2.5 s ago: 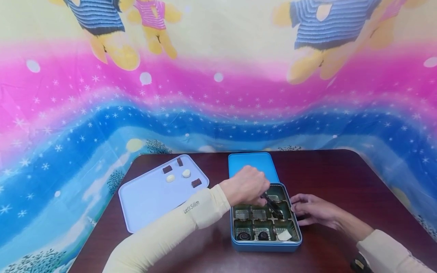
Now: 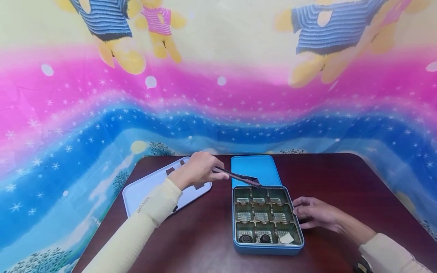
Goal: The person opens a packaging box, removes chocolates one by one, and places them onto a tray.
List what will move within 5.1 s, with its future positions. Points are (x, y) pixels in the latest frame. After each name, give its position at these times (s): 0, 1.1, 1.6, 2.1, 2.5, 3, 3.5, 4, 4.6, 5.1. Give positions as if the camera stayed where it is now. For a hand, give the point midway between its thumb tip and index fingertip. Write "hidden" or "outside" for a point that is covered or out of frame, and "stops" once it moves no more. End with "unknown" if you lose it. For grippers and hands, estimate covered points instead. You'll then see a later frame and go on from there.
metal tongs: (236, 176) (185, 169) (170, 174) (165, 183) (163, 187) (162, 186) (174, 177) (198, 182) (218, 201) (224, 212)
square dark chocolate: (255, 182) (205, 174) (190, 178) (184, 187) (181, 191) stops
left hand: (228, 175) (179, 172) (165, 178) (158, 186) (156, 190) (155, 190) (166, 181) (190, 187) (207, 201) (213, 211)

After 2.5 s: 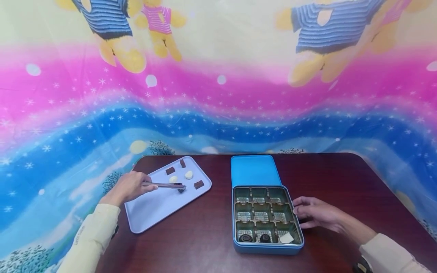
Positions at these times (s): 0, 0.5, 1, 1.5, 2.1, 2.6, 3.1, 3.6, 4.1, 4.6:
metal tongs: (163, 185) (162, 184) (174, 175) (198, 180) (218, 199) (223, 210) (224, 216) (228, 219) (231, 220) (233, 220)
left hand: (156, 188) (155, 188) (166, 179) (189, 185) (206, 200) (212, 209) (214, 216) (222, 215) (224, 216) (226, 216)

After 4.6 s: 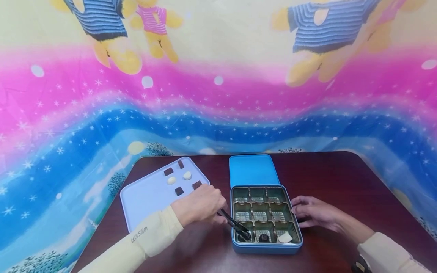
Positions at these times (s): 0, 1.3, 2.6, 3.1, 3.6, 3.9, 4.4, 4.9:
metal tongs: (232, 221) (227, 210) (190, 177) (172, 170) (156, 170) (149, 170) (138, 174) (135, 177)
round dark chocolate: (244, 237) (246, 227) (212, 186) (194, 177) (179, 173) (171, 173) (157, 176) (153, 178)
left hand: (226, 218) (219, 209) (182, 179) (165, 173) (149, 174) (143, 174) (131, 179) (128, 182)

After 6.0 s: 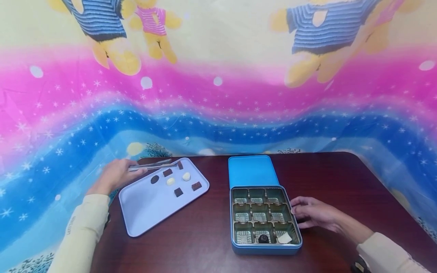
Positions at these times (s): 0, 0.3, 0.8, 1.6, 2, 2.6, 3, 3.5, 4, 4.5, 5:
metal tongs: (152, 165) (171, 162) (203, 174) (236, 209) (242, 218) (246, 222) (248, 224) (251, 225) (253, 225) (252, 225) (250, 219)
left hand: (145, 168) (163, 166) (194, 177) (223, 208) (231, 215) (237, 219) (240, 222) (242, 223) (246, 224) (244, 223) (243, 216)

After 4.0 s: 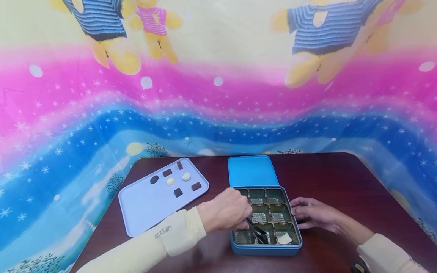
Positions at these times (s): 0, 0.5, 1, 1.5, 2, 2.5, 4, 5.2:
metal tongs: (253, 226) (252, 225) (250, 220) (250, 221) (253, 224) (254, 224) (241, 207) (194, 181)
round dark chocolate: (263, 239) (264, 239) (265, 236) (262, 238) (261, 238) (263, 237) (263, 217) (215, 180)
left hand: (246, 224) (244, 224) (243, 217) (242, 218) (246, 220) (247, 221) (230, 205) (187, 185)

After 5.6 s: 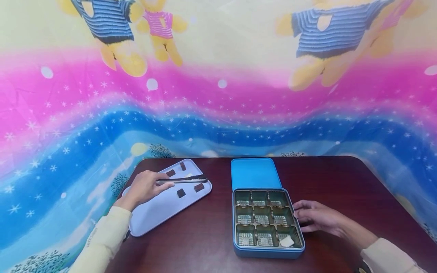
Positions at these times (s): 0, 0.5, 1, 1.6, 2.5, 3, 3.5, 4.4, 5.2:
metal tongs: (182, 180) (167, 181) (153, 185) (145, 189) (143, 188) (170, 182) (206, 188) (264, 224) (271, 227)
round dark chocolate: (203, 178) (188, 177) (174, 179) (164, 184) stops
left hand: (174, 184) (160, 186) (147, 189) (138, 195) (136, 195) (162, 188) (199, 193) (253, 218) (262, 225)

